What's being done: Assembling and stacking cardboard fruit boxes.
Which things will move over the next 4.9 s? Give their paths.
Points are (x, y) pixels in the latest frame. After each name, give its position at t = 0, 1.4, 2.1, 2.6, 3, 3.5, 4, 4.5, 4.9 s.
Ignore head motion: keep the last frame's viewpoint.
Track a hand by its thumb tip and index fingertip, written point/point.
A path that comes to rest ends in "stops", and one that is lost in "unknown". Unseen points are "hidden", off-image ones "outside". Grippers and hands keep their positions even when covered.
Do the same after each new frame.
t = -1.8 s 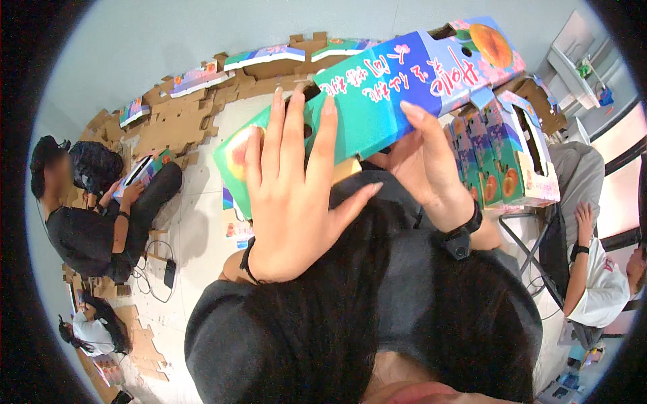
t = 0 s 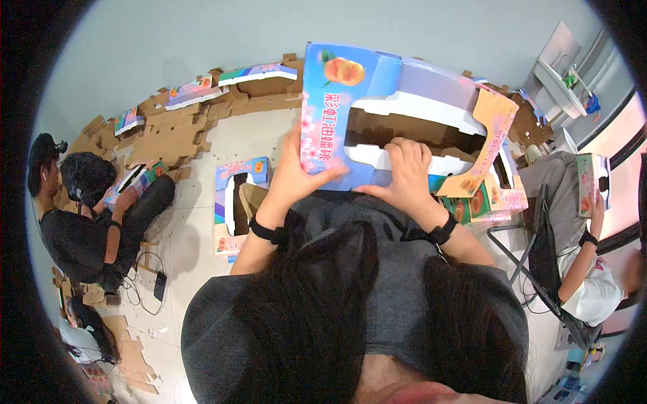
colorful peach cardboard box: (404, 126) (383, 114) (515, 146) (505, 160) (504, 160) (503, 160) (505, 158) (514, 162) (514, 162)
colorful peach cardboard box: (134, 184) (134, 184) (237, 190) (234, 190) (233, 191) (222, 187) (206, 94) (394, 122) (400, 128)
left hand: (341, 172)/(306, 121) (294, 147)/(291, 133) (242, 173)/(249, 185) (244, 203)/(233, 192) (247, 214)/(232, 202) (237, 206)/(216, 200) (224, 157)/(198, 146) (355, 182)/(348, 153) (365, 182)/(344, 149)
right hand: (360, 189)/(386, 146) (414, 171)/(414, 126) (495, 156)/(520, 142) (487, 167)/(505, 153) (487, 164)/(506, 156) (497, 154)/(503, 153) (497, 142)/(506, 140) (449, 164)/(463, 144) (399, 161)/(413, 136)

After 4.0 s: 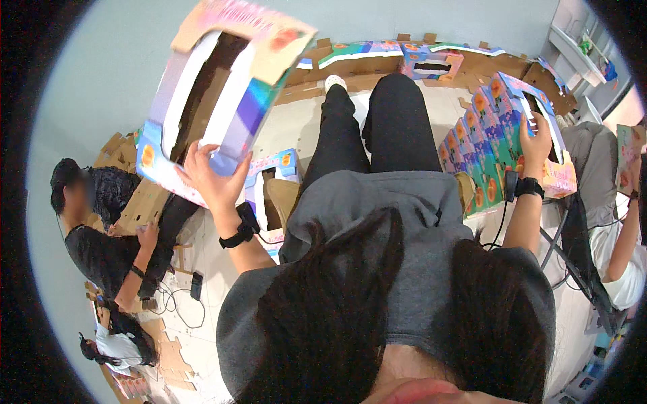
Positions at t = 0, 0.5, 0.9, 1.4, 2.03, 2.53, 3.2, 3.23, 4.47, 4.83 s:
colorful peach cardboard box: (217, 96) (416, 101) (421, 107) (426, 115) (414, 116) (399, 83) (440, 136) (439, 136) (401, 140) (396, 139)
left hand: (247, 155)/(218, 148) (383, 167)/(373, 138) (394, 166)/(368, 134) (422, 152)/(397, 136) (409, 159)/(404, 132) (414, 171)/(413, 143) (407, 182)/(409, 157) (407, 184)/(409, 159) (412, 172)/(396, 158) (413, 172)/(400, 154)
right hand: (524, 115)/(533, 112) (479, 141)/(492, 119) (427, 142)/(438, 115) (451, 155)/(458, 133) (456, 157)/(462, 124) (465, 53)/(466, 60) (490, 74)/(493, 95) (494, 76)/(497, 99) (350, 82)/(375, 56) (431, 38)/(437, 15)

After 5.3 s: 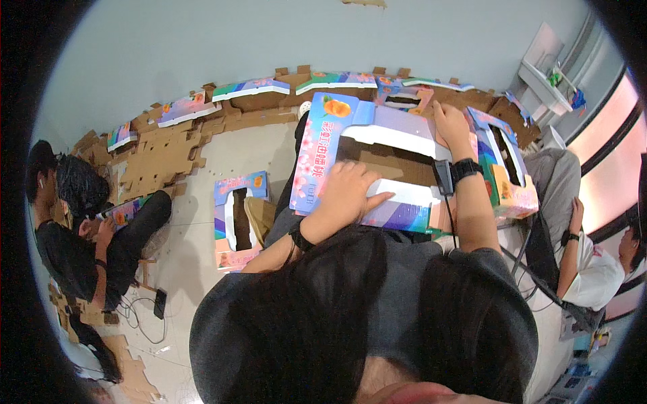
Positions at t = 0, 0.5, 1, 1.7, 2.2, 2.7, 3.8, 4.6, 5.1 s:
colorful peach cardboard box: (384, 164) (375, 156) (401, 161) (480, 112) (514, 157) (584, 195) stops
colorful peach cardboard box: hidden hidden (126, 210) (126, 210) (126, 210) (126, 210) (126, 210) (235, 211) (201, 173)
left hand: (389, 196)/(378, 179) (386, 194)/(376, 178) (384, 193)/(374, 176) (258, 150)/(247, 140) (233, 146)/(225, 143) (234, 203)/(226, 200) (246, 213)/(245, 209) (253, 230)/(236, 219) (228, 198)/(195, 186)
right hand: (435, 102)/(438, 108) (423, 209)/(421, 166) (415, 230)/(411, 175) (478, 166)/(491, 129) (501, 161)/(516, 147) (392, 235)/(400, 226) (377, 220)/(382, 225) stops

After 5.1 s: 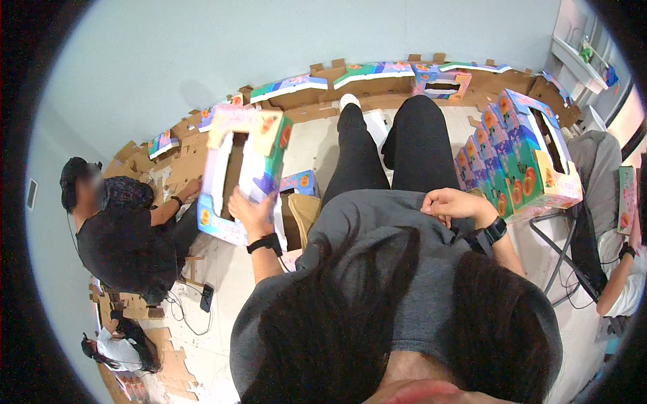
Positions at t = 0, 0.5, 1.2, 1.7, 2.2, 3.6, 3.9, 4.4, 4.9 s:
colorful peach cardboard box: (243, 174) (375, 98) (425, 142) (417, 147) (427, 148) (428, 153) (428, 154) (426, 153) (425, 144)
left hand: (272, 195)/(238, 186) (364, 185)/(349, 120) (425, 186)/(411, 152) (430, 194)/(411, 167) (431, 208)/(420, 180) (419, 201)/(418, 178) (420, 202)/(420, 176) (421, 199)/(419, 172) (421, 187)/(413, 162)
right hand: (423, 211)/(425, 215) (501, 193)/(509, 199) (445, 171)/(453, 159) (452, 170)/(456, 160) (503, 93)/(506, 88) (495, 122)/(513, 113) (488, 123)/(510, 111) (490, 118)/(511, 105) (440, 175)/(451, 166)

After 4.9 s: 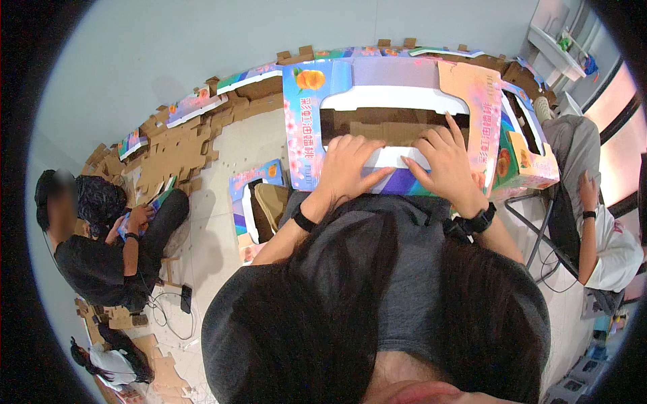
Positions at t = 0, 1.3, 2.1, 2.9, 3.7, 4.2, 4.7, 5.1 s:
colorful peach cardboard box: (392, 126) (524, 83) (609, 170) stops
colorful peach cardboard box: (257, 209) (257, 209) (257, 209) (257, 209) (255, 212) (252, 194) (168, 139) (264, 56)
left hand: (390, 171)/(381, 146) (238, 145)/(232, 139) (223, 158)/(223, 162) (278, 215)/(275, 214) (324, 87)/(322, 88) (268, 227)/(253, 223) (225, 181)/(178, 178) (310, 169)/(253, 120)
right hand: (409, 158)/(421, 148) (520, 119)/(532, 88) (424, 159)/(435, 158) (378, 188)/(406, 190) (379, 185)/(405, 188) (380, 186)/(405, 185) (387, 193)/(409, 191) (463, 224)/(463, 208)

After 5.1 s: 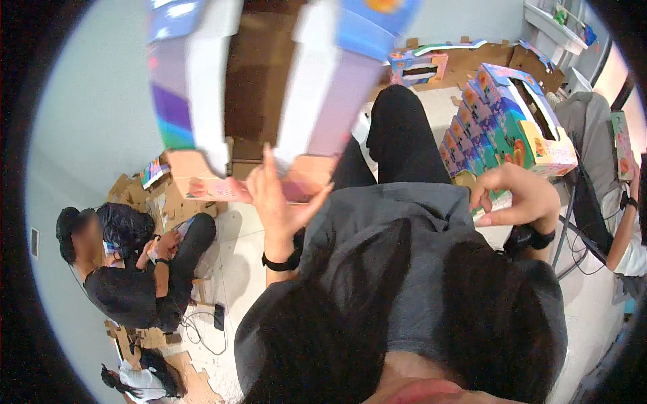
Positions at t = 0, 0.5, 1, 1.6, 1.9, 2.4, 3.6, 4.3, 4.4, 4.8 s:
colorful peach cardboard box: (268, 81) (423, 135) (406, 131) (398, 133) (398, 132) (399, 133) (397, 130) (397, 131) (397, 131) (401, 128)
left hand: (326, 187)/(264, 148) (377, 213)/(388, 167) (398, 180)/(388, 140) (403, 178)/(392, 148) (404, 179)/(393, 145) (403, 179)/(393, 147) (403, 180)/(394, 148) (399, 192)/(376, 139) (405, 193)/(378, 137) (398, 190)/(376, 140)
right hand: (478, 227)/(478, 210) (431, 175)/(438, 155) (433, 152)/(448, 149) (431, 152)/(439, 145) (428, 155)/(441, 149) (428, 155)/(440, 149) (429, 160)/(438, 147) (439, 146)/(443, 141) (440, 144)/(444, 139) (445, 147)/(451, 143)

